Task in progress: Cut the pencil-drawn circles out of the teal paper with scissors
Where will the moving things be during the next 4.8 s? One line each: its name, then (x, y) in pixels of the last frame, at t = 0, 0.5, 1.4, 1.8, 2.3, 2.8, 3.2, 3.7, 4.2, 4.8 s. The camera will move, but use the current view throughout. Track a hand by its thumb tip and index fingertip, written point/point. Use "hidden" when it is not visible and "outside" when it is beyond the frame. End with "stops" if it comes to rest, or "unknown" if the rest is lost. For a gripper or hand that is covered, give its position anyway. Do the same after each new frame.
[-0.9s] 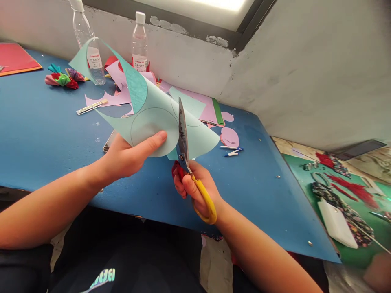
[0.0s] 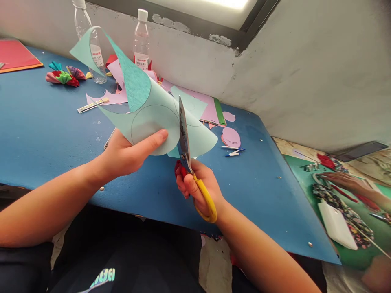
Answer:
left hand: (177, 141)/(170, 130) (180, 140)/(173, 130) (179, 133)/(167, 129) (177, 130)/(169, 128) (170, 124)/(168, 125) (174, 128)/(168, 124) (176, 129)/(167, 125) (172, 129)/(169, 122) (172, 127)/(163, 122) (179, 133)/(167, 134)

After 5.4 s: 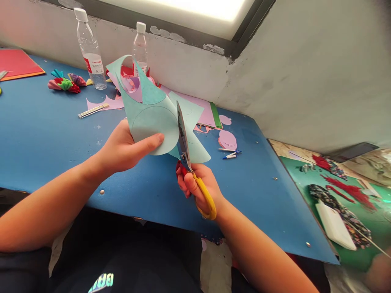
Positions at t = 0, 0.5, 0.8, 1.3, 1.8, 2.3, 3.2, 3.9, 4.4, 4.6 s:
teal paper sheet with pencil circles: (159, 116) (157, 116) (157, 116) (160, 116) (160, 116) (156, 118) (159, 126) (159, 128) stops
scissors with red and yellow handles: (189, 165) (189, 165) (189, 165) (187, 165) (187, 165) (182, 163) (181, 161) (178, 165) (178, 170) (179, 170)
left hand: (178, 145)/(165, 136) (177, 144)/(164, 137) (176, 142)/(164, 137) (171, 121)/(164, 126) (171, 126)/(161, 131) (159, 113)/(148, 125) (162, 127)/(152, 124) (159, 133)/(160, 103) (158, 137)/(156, 116) (159, 148)/(161, 127)
right hand: (182, 175)/(177, 177) (181, 175)/(178, 180) (181, 174)/(178, 180) (179, 173)/(178, 178) (182, 174)/(177, 179) (188, 169)/(176, 184) (186, 170)/(174, 184) (187, 173)/(173, 191) (179, 190)/(173, 188) (180, 192)/(173, 190)

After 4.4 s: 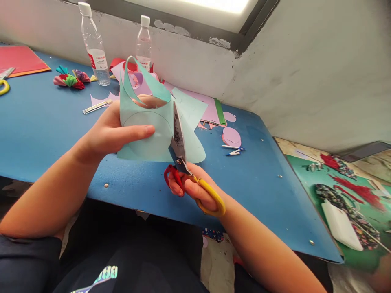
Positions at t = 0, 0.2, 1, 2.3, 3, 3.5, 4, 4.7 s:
teal paper sheet with pencil circles: (161, 123) (162, 124) (175, 123) (173, 130) (175, 130) (173, 129) (173, 130) (172, 132)
scissors with red and yellow handles: (181, 164) (182, 164) (192, 166) (190, 166) (191, 165) (191, 165) (190, 165) (186, 168)
left hand: (162, 129)/(160, 110) (163, 140)/(165, 121) (169, 136)/(160, 143) (167, 141)/(163, 145) (169, 146)/(159, 147) (172, 141)/(158, 149) (172, 140)/(158, 147) (153, 154)/(175, 104)
right hand: (182, 182)/(176, 182) (183, 184)/(176, 184) (184, 187)/(175, 172) (195, 185)/(175, 178) (197, 186)/(174, 177) (197, 184)/(175, 176) (192, 185)/(176, 178) (187, 181)/(175, 178)

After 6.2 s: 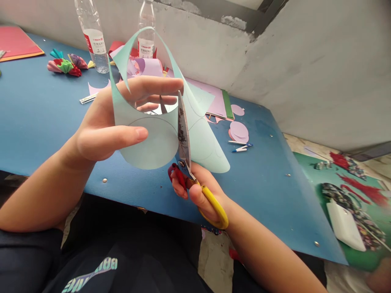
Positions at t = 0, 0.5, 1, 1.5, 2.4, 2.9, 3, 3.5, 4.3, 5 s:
teal paper sheet with pencil circles: (167, 127) (178, 113) (176, 114) (174, 113) (170, 110) stops
scissors with red and yellow handles: (185, 167) (197, 156) (195, 160) (194, 160) (193, 159) (193, 159) (192, 159) (192, 157) (190, 158) (188, 156)
left hand: (146, 147)/(174, 86) (187, 151)/(148, 137) (185, 133)/(170, 137) (176, 127)/(168, 132) (167, 118)/(163, 133) (169, 123)/(153, 142) (167, 123)/(151, 140) (178, 123)/(148, 144) (173, 131)/(139, 143) (181, 129)/(154, 140)
right hand: (189, 189)/(177, 182) (197, 174)/(180, 168) (195, 180)/(179, 172) (194, 180)/(180, 172) (194, 181)/(179, 173) (190, 181)/(177, 171) (190, 180)/(178, 172) (188, 174)/(178, 171) (184, 176)/(178, 171) (183, 168)/(179, 170)

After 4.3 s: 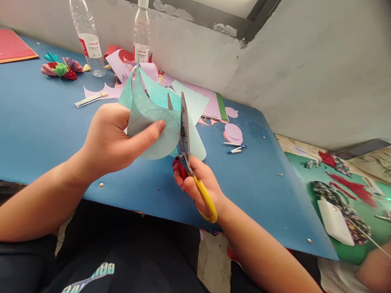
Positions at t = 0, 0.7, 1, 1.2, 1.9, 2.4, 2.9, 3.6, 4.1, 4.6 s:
left hand: (169, 135)/(136, 147) (177, 132)/(150, 144) (172, 127)/(140, 145) (169, 129)/(139, 144) (174, 133)/(151, 143) (168, 132)/(149, 144) (161, 126)/(137, 143) (161, 130)/(135, 145) (167, 133)/(131, 144) (163, 131)/(130, 142)

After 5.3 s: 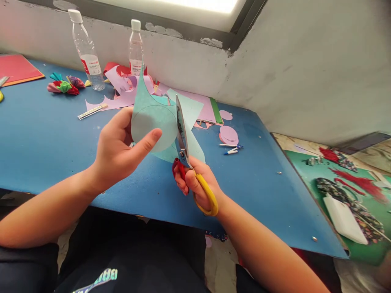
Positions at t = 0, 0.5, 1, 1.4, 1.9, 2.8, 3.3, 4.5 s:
teal paper sheet with pencil circles: (164, 120) (163, 123) (156, 133) (154, 122) (192, 132) (195, 137) stops
scissors with red and yellow handles: (185, 158) (184, 159) (183, 177) (180, 174) (182, 172) stops
left hand: (170, 139)/(151, 127) (161, 130)/(139, 147) (145, 139)/(124, 144) (136, 118)/(133, 123) (164, 149)/(147, 144) (176, 158)/(144, 151) (179, 157)/(141, 154) (177, 152)/(142, 151)
right hand: (184, 172)/(177, 175) (182, 177)/(174, 173) (183, 209)/(174, 188) (183, 200)/(171, 187) (188, 195)/(174, 191) (188, 195)/(171, 185) stops

